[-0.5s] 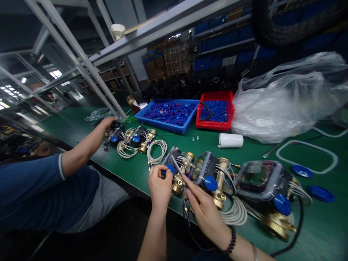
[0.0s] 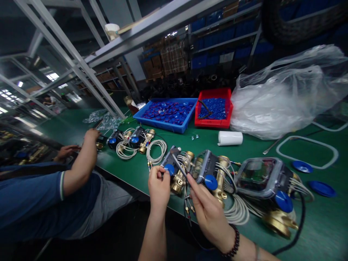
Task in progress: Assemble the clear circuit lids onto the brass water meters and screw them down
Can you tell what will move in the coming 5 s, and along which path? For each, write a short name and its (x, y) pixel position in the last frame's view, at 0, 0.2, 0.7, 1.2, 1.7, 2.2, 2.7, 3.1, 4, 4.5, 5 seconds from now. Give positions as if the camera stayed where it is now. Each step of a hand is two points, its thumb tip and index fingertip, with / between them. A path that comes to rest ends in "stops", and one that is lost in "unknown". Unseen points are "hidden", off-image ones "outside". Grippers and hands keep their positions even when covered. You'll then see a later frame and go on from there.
metal hex key: (181, 167) (174, 171) (172, 175) (235, 169) (241, 175) (244, 177) (243, 177) (228, 176) (229, 184) (279, 183) (309, 163)
brass water meter with blue cap: (176, 167) (175, 166) (172, 166) (157, 149) (131, 134) stops
brass water meter with blue cap: (212, 174) (212, 174) (212, 174) (212, 174) (212, 174) (212, 174) (214, 173) (214, 173) (216, 171) (176, 161) (144, 144)
left hand: (165, 172)/(164, 174) (157, 179)/(155, 179) (169, 175)/(155, 163) (155, 155)/(143, 148) (173, 174)/(177, 172) (200, 176)/(193, 177) (211, 181)/(212, 176) (204, 180)/(206, 180) (193, 186)/(186, 169) (173, 164)/(160, 161) (168, 158)/(165, 150)
right hand: (190, 193)/(179, 175) (190, 194)/(179, 176) (190, 194)/(178, 178) (251, 203)/(242, 180) (265, 213)/(253, 188) (271, 217)/(255, 191) (271, 217)/(254, 192) (247, 211)/(232, 188) (246, 214)/(233, 191) (310, 227)/(307, 198) (302, 186)/(297, 172)

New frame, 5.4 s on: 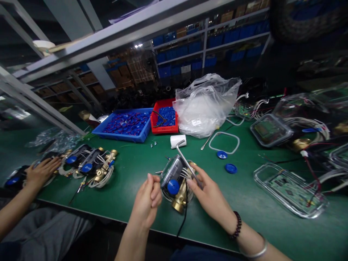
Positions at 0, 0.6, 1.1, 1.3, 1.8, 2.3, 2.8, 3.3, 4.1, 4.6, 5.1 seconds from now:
metal hex key: (186, 162) (207, 168) (206, 170) (197, 176) (177, 189) (185, 186) (179, 186) (218, 182) (332, 171) (239, 170) (182, 189)
left hand: (151, 172)/(159, 178) (160, 187)/(157, 183) (171, 187)/(175, 184) (170, 188)/(173, 187) (170, 188)/(162, 186) (170, 188)/(162, 186) (169, 187)/(162, 186) (176, 215)/(181, 214) (260, 240)/(259, 237) (171, 187)/(173, 186) (169, 187)/(169, 189)
right hand: (189, 180)/(189, 166) (209, 189)/(210, 174) (209, 193)/(206, 177) (206, 199)/(199, 183) (199, 214)/(187, 197) (202, 213)/(193, 195) (199, 211)/(187, 194) unknown

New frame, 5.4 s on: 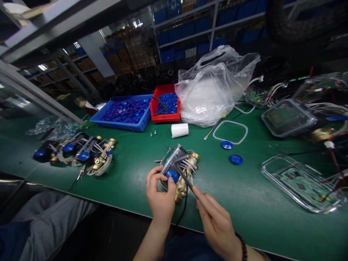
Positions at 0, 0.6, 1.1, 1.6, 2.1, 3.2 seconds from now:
metal hex key: (184, 177) (312, 156) (292, 159) (290, 161) (263, 166) (177, 179)
left hand: (167, 177)/(167, 181) (199, 194)/(207, 192) (185, 191)/(191, 182) (168, 181)/(172, 176) (171, 178)/(171, 174) (167, 178)/(163, 176)
right hand: (200, 204)/(192, 188) (293, 188)/(310, 172) (281, 187)/(290, 171) (281, 188)/(286, 173) (260, 197)/(260, 179) (199, 204)/(188, 188)

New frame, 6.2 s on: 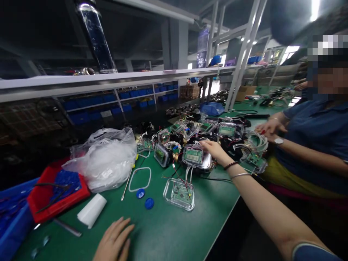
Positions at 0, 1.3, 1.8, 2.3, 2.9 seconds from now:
clear lid with wired circuit board: (180, 194) (183, 201) (152, 247) outside outside
brass water meter with open black housing: (200, 165) (200, 165) (184, 193) (161, 233) (141, 239)
clear lid with circuit board: (194, 155) (195, 146) hidden hidden hidden
left hand: (136, 238)/(144, 226) (173, 217)/(174, 213) unknown
right hand: (198, 142)/(196, 142) (200, 137)/(198, 140) (216, 121)/(205, 124) (191, 179)/(188, 169) (138, 213)/(130, 202)

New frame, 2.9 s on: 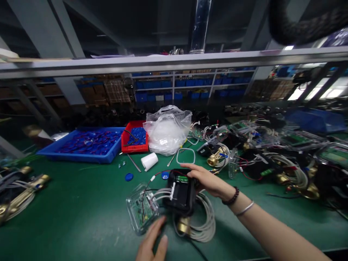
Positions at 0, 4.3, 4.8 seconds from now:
clear lid with wired circuit board: (142, 207) (146, 205) (180, 195)
brass water meter with open black housing: (181, 196) (186, 214) (186, 214)
translucent gasket ring: (186, 156) (226, 177) outside
left hand: (163, 238)/(165, 221) (143, 220)/(130, 216) (171, 223)/(167, 206)
right hand: (187, 176)/(178, 166) (237, 172)/(230, 162) (238, 225)/(227, 220)

